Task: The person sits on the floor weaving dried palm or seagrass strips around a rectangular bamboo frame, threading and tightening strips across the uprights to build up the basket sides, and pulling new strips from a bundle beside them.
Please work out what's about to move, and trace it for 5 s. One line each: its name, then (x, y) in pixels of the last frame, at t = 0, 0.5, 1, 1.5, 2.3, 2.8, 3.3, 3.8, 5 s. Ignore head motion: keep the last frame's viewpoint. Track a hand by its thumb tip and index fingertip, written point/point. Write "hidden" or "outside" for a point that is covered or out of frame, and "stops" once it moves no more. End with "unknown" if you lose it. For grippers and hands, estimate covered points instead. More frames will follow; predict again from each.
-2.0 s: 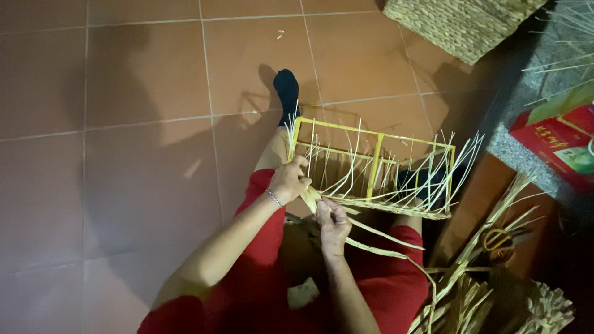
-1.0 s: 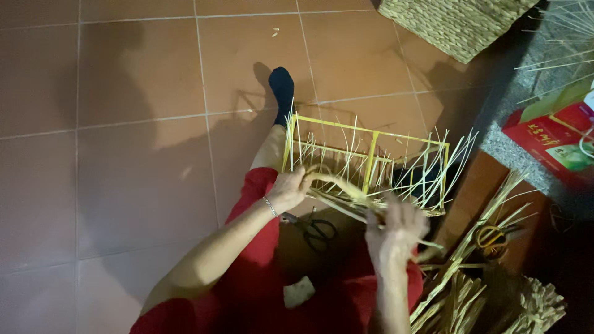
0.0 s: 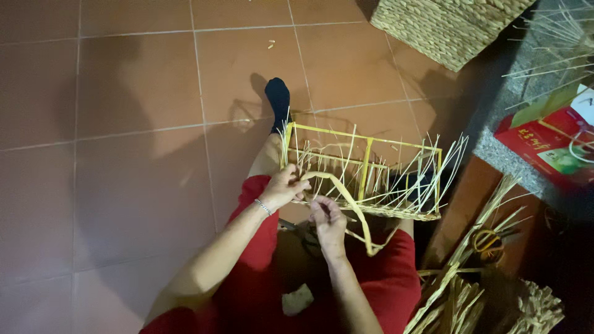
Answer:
long dried weaving strip: (353, 204) (360, 223) (369, 241) (378, 241) (379, 241) (375, 242) (356, 226) (363, 228) (383, 268)
left hand: (307, 183)/(302, 179) (308, 203)/(314, 192) (309, 195)/(305, 190) (306, 199)/(303, 196) (303, 202)/(299, 201) (310, 188)/(306, 186) (309, 186)/(306, 189) (307, 185)/(304, 182) (318, 197)/(316, 190)
right hand: (314, 204)/(314, 200) (307, 200)/(308, 197) (321, 203)/(326, 188) (322, 203)/(324, 196) (318, 204)/(323, 201) (319, 205)/(329, 211) (370, 225)/(381, 230) (323, 220)/(315, 218) (328, 196)/(334, 186)

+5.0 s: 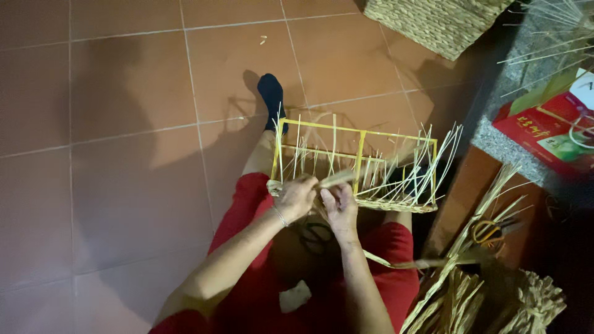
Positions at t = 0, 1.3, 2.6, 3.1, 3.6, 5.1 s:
long dried weaving strip: (382, 262) (385, 262) (376, 272) (401, 212) (356, 262) (411, 253)
left hand: (316, 193)/(314, 186) (317, 184)/(309, 183) (306, 203)/(317, 199) (317, 181)/(313, 184) (321, 186)/(325, 186) (322, 201)/(316, 197)
right hand: (325, 192)/(331, 181) (327, 211)/(327, 206) (336, 232)/(325, 228) (332, 195)/(339, 181) (328, 203)/(330, 193) (335, 195)/(345, 197)

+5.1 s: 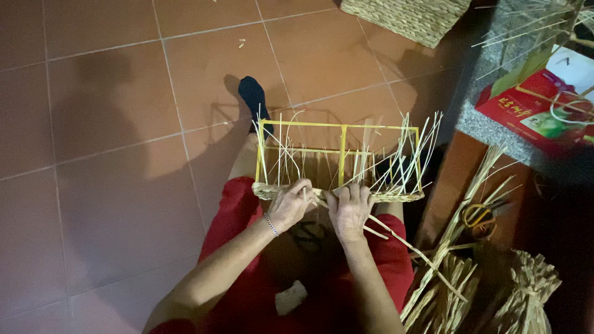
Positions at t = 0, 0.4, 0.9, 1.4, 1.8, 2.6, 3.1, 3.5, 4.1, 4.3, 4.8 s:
left hand: (314, 199)/(308, 196) (313, 197)/(306, 193) (318, 184)/(313, 176) (317, 184)/(313, 178) (319, 197)/(318, 191) (320, 183)/(313, 173) (320, 199)/(321, 192) (321, 197)/(316, 192) (316, 200)/(311, 198) (318, 201)/(315, 198) (319, 181)/(317, 178)
right hand: (326, 192)/(337, 193) (327, 193)/(337, 195) (331, 208)/(342, 204) (334, 198)/(336, 193) (337, 194)/(339, 190) (331, 193)/(335, 186) (328, 192)/(328, 186) (327, 193)/(334, 188) (327, 198)/(329, 180) (328, 194)/(333, 187) (334, 210)/(332, 198)

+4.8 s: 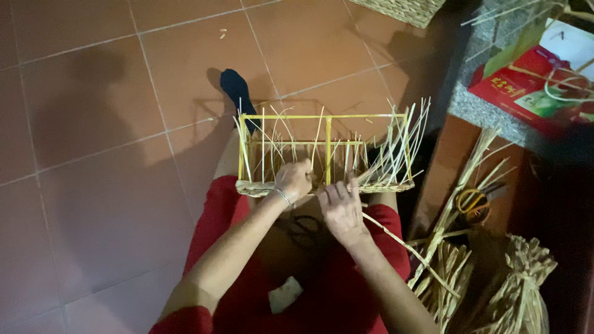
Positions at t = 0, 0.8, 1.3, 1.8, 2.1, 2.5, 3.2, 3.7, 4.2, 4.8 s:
partly woven basket with yellow rectangular frame: (326, 156) (296, 150) (292, 147) (306, 150) (319, 154) (324, 156) stops
long dried weaving strip: (399, 241) (324, 258) (336, 266) (341, 254) (353, 260) (359, 254) (368, 244) (373, 252) (328, 88) (319, 126)
left hand: (311, 173)/(309, 171) (284, 173)/(277, 170) (279, 171)/(273, 168) (294, 178)/(290, 173) (301, 187)/(299, 185) (302, 199)/(304, 196) (308, 178)/(303, 156) (305, 194)/(314, 177) (306, 168)/(305, 157) (320, 183)/(320, 171)
right hand: (327, 203)/(325, 191) (318, 244)/(318, 253) (400, 240)/(418, 246) (396, 229)/(391, 223) (329, 206)/(330, 202) (313, 191)/(318, 187) (320, 219)/(329, 206) (365, 211)/(347, 213) (330, 161)/(331, 148) (331, 140)/(338, 138)

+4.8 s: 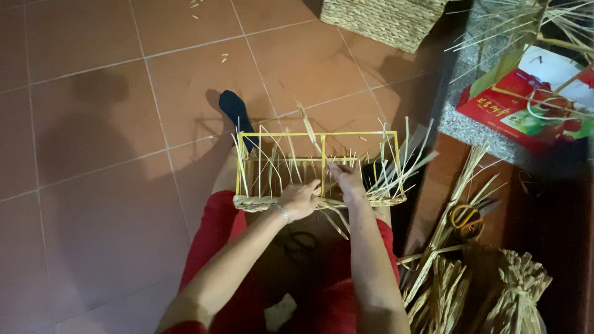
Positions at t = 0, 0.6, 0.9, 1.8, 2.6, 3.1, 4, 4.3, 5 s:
partly woven basket with yellow rectangular frame: (320, 172) (321, 173) (319, 173) (318, 172) (314, 184) stops
long dried weaving strip: (316, 144) (346, 187) (341, 194) (400, 217) (406, 256) (387, 254) (385, 253) (388, 257) (376, 241)
left hand: (317, 199)/(317, 188) (303, 208)/(316, 198) (306, 208)/(317, 199) (235, 195)/(230, 188) (228, 166)/(224, 159) (285, 200)/(288, 197) (303, 227)/(313, 215) (309, 212)/(318, 205) (313, 202)/(311, 199)
right hand: (327, 157)/(334, 155) (346, 205)/(343, 208) (339, 215)/(339, 212) (411, 205)/(404, 202) (398, 238)/(386, 239) (337, 253)/(331, 246) (320, 236)/(320, 225) (331, 224)/(334, 215) (343, 223)/(351, 208)

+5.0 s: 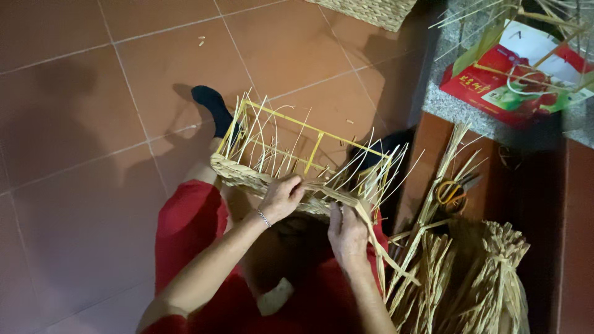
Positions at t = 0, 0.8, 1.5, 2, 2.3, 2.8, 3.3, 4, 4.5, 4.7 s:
long dried weaving strip: (367, 221) (350, 243) (394, 248) (379, 235) (377, 242) (368, 247) (368, 248) (369, 248) (369, 251) (364, 241)
left hand: (303, 186)/(301, 184) (309, 190)/(310, 184) (304, 192)/(305, 185) (298, 206)/(298, 203) (299, 209)/(295, 207) (301, 210)/(301, 190) (301, 208)/(298, 197) (311, 190)/(309, 184) stops
right hand: (334, 205)/(341, 191) (307, 203)/(306, 194) (360, 211)/(363, 208) (317, 203)/(317, 196) (311, 203)/(314, 185) (302, 207)/(300, 193) (303, 203)/(310, 194) (319, 212)/(322, 212) (311, 227)/(325, 215) (315, 228)/(322, 220)

